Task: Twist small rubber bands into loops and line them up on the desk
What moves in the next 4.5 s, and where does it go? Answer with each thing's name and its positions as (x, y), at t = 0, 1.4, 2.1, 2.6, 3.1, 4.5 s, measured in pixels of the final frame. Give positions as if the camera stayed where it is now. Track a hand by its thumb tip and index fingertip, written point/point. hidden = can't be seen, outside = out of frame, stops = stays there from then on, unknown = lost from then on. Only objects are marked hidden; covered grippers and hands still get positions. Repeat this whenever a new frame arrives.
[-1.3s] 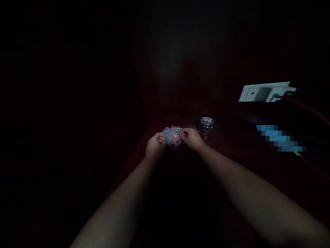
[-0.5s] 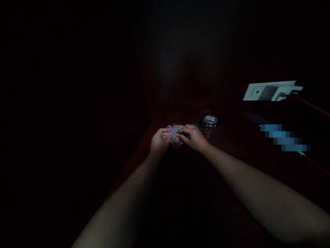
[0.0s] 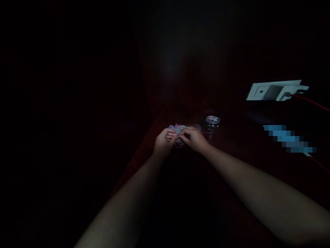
small green rubber band: hidden hidden hidden (174, 132) (175, 131) (233, 162)
left hand: (177, 137)/(175, 134) (168, 139)/(169, 133) (172, 138)/(174, 132) (174, 137)/(175, 129) (175, 135)/(175, 131) (232, 165)/(235, 161)
right hand: (180, 136)/(179, 137) (179, 131)/(175, 131) (175, 130)/(173, 130) (176, 131)/(174, 129) (175, 131)/(175, 130) (235, 162)/(229, 163)

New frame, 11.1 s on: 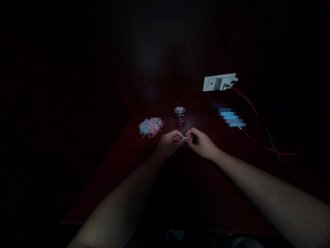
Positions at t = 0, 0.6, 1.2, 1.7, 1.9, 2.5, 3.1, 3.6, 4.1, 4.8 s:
left hand: (185, 140)/(184, 140) (184, 144)/(184, 143) (166, 127)/(165, 123) (154, 123)/(155, 121) (154, 123)/(154, 121) (155, 133)/(149, 126) (156, 140)/(149, 133) (156, 131)/(152, 126) (153, 129)/(150, 124) (148, 129)/(150, 127)
right hand: (188, 142)/(186, 138) (187, 142)/(186, 143) (183, 139)/(182, 140) (183, 142)/(180, 140) (184, 144)/(180, 139) (187, 143)/(183, 136) (193, 146)/(190, 142) (193, 145)/(190, 142) (192, 143)/(190, 140) (192, 142)/(190, 140)

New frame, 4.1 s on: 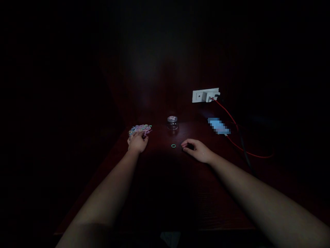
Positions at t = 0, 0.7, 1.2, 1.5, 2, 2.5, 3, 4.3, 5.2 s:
small green rubber band: (173, 145) (173, 145) (173, 145) (173, 145) (173, 146) (181, 147) hidden hidden hidden
small pink rubber band: hidden hidden hidden (149, 132) (169, 146) (170, 149) (177, 150) stops
left hand: (148, 137)/(145, 132) (143, 137)/(145, 135) (145, 135)/(144, 136) (148, 133)/(148, 132) (167, 147)/(167, 148) (170, 148)/(168, 150) (177, 152)/(175, 151) (176, 150)/(176, 151) (175, 152)/(176, 153)
right hand: (183, 149)/(182, 147) (183, 149)/(182, 146) (183, 148)/(182, 147) (183, 149)/(182, 147) (179, 153)/(172, 144) (183, 153)/(179, 146) (178, 153)/(177, 152) stops

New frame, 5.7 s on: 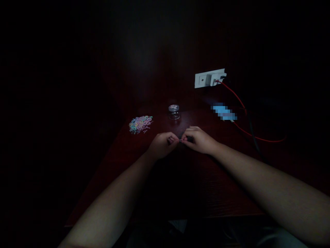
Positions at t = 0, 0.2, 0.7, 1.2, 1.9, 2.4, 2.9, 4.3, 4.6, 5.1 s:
small pink rubber band: (180, 141) (187, 137) (199, 146) (177, 136) (167, 135) stops
left hand: (178, 141)/(178, 142) (183, 139)/(184, 139) (199, 147)/(198, 145) (177, 135)/(177, 137) (160, 131)/(162, 128) (176, 144)/(170, 131) unknown
right hand: (183, 141)/(183, 142) (184, 140)/(184, 140) (181, 141)/(183, 140) (186, 139)/(187, 135) (185, 146)/(184, 130) unknown

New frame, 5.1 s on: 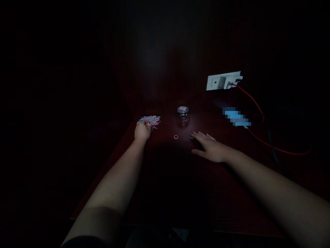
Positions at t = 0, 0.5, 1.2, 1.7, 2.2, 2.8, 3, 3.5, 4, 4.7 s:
small yellow rubber band: hidden hidden hidden hidden hidden hidden hidden hidden (181, 138) (190, 139)
left hand: (149, 125)/(150, 123) (151, 124)/(150, 124) (151, 122)/(151, 123) (175, 138)/(178, 137) (184, 138)/(183, 137) (183, 144)/(184, 140) (182, 143)/(184, 137) (181, 141)/(184, 136) (184, 137)/(183, 134) (191, 142)/(189, 137)

